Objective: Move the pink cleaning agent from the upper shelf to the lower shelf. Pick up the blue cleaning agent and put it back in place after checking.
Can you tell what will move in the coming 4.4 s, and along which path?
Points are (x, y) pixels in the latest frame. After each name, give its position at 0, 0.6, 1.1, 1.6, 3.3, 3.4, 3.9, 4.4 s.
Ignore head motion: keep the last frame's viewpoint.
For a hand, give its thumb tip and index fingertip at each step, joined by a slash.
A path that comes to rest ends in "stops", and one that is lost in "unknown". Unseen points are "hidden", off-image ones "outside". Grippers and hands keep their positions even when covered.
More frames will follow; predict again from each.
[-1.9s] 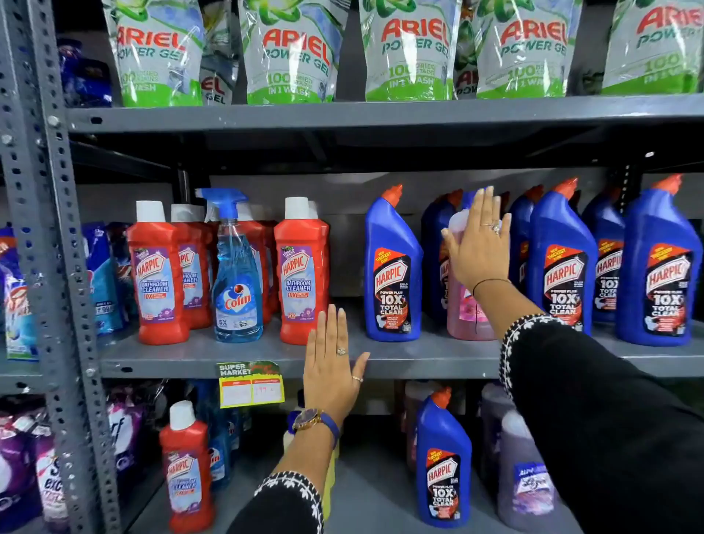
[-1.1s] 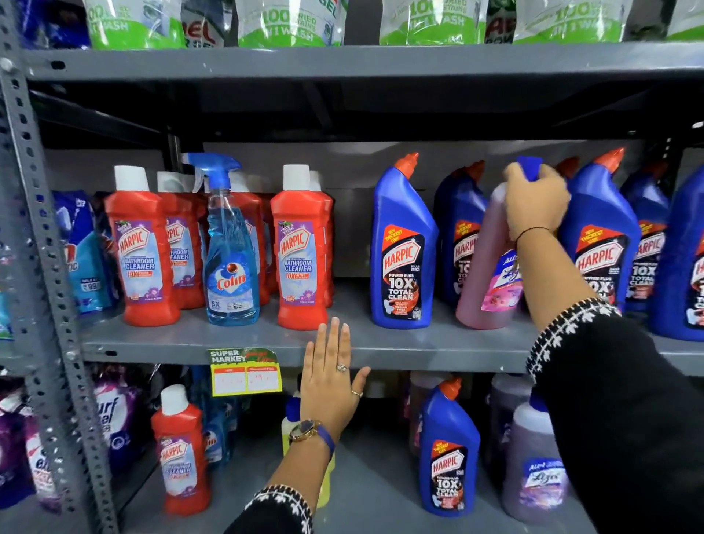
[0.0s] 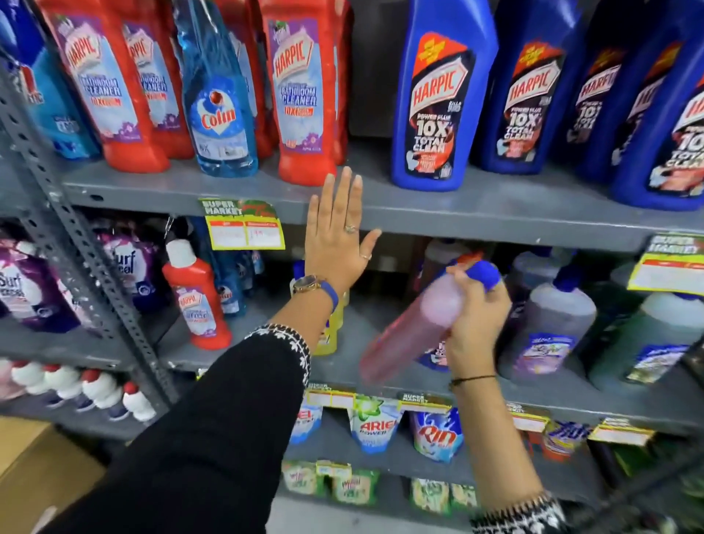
pink Lizol bottle: (420, 325) (377, 316) (378, 320) (390, 323) stops
blue Harpic bottle: (442, 344) (442, 344) (442, 344) (443, 310) (634, 52) (611, 66) (588, 74) (586, 75)
right hand: (456, 276)/(454, 269) (384, 264)/(394, 270) (381, 266)/(393, 271) (441, 256)/(478, 266) outside outside (534, 64)/(677, 10) (509, 128)/(653, 74)

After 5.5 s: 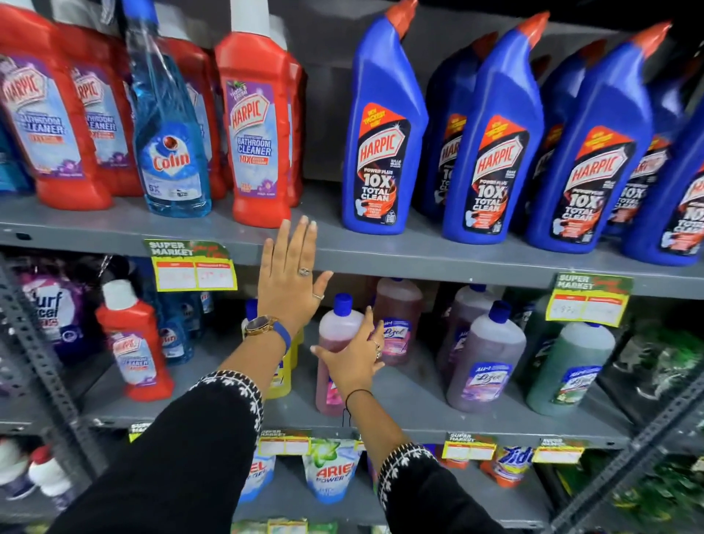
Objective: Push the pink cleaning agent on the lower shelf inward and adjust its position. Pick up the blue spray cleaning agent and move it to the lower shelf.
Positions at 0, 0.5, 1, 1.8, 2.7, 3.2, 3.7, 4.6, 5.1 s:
pink Lizol bottle: (337, 358) (375, 352) (403, 350) (408, 354) stops
blue Colin spray bottle: (167, 127) (167, 127) (167, 127) (167, 127) (167, 127) (148, 102) (73, 80) outside (85, 347)
left hand: (325, 259)/(307, 220) (326, 260)/(309, 219) (325, 260)/(307, 220) (304, 271)/(284, 215) outside outside outside stops
right hand: (307, 346)/(369, 308) (354, 334)/(406, 314) (381, 335)/(430, 314) (315, 404)/(350, 354) outside/(38, 101) (116, 102)/(188, 79) (91, 90)/(147, 63) (22, 337)/(61, 293) (154, 350)/(195, 328)

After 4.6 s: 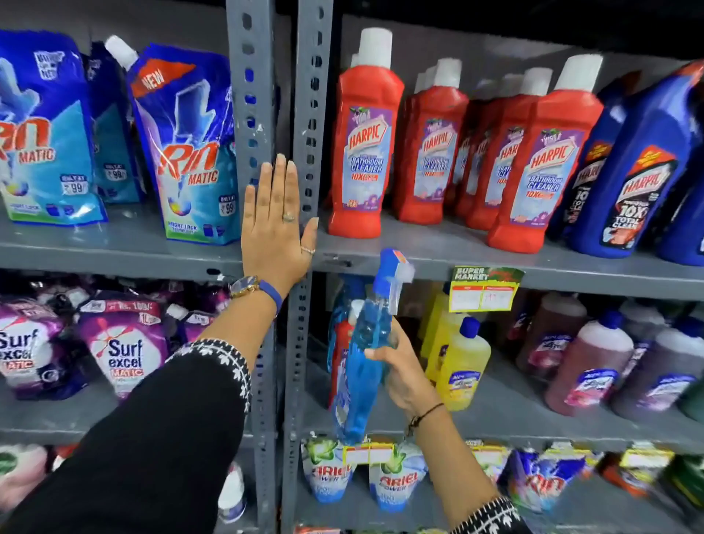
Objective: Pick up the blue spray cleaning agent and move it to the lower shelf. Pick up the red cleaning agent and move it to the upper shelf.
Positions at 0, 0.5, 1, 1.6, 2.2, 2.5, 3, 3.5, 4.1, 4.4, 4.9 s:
blue Colin spray bottle: (366, 352) (404, 365) (402, 356) (395, 353) (395, 353) (395, 353) (395, 353) (395, 353) (395, 353) (395, 353) (406, 349)
red Harpic bathroom cleaner bottle: (340, 358) (340, 358) (340, 358) (355, 355) (352, 358) (379, 322) (466, 172) (452, 146) stops
right hand: (362, 356)/(361, 314) (391, 365)/(417, 344) (386, 348)/(421, 342) (326, 377)/(367, 362) (320, 380)/(361, 359) (328, 348)/(374, 321) (395, 193)/(453, 184) (408, 181)/(484, 164) (410, 194)/(486, 170) (412, 187)/(492, 165) (388, 343)/(433, 328)

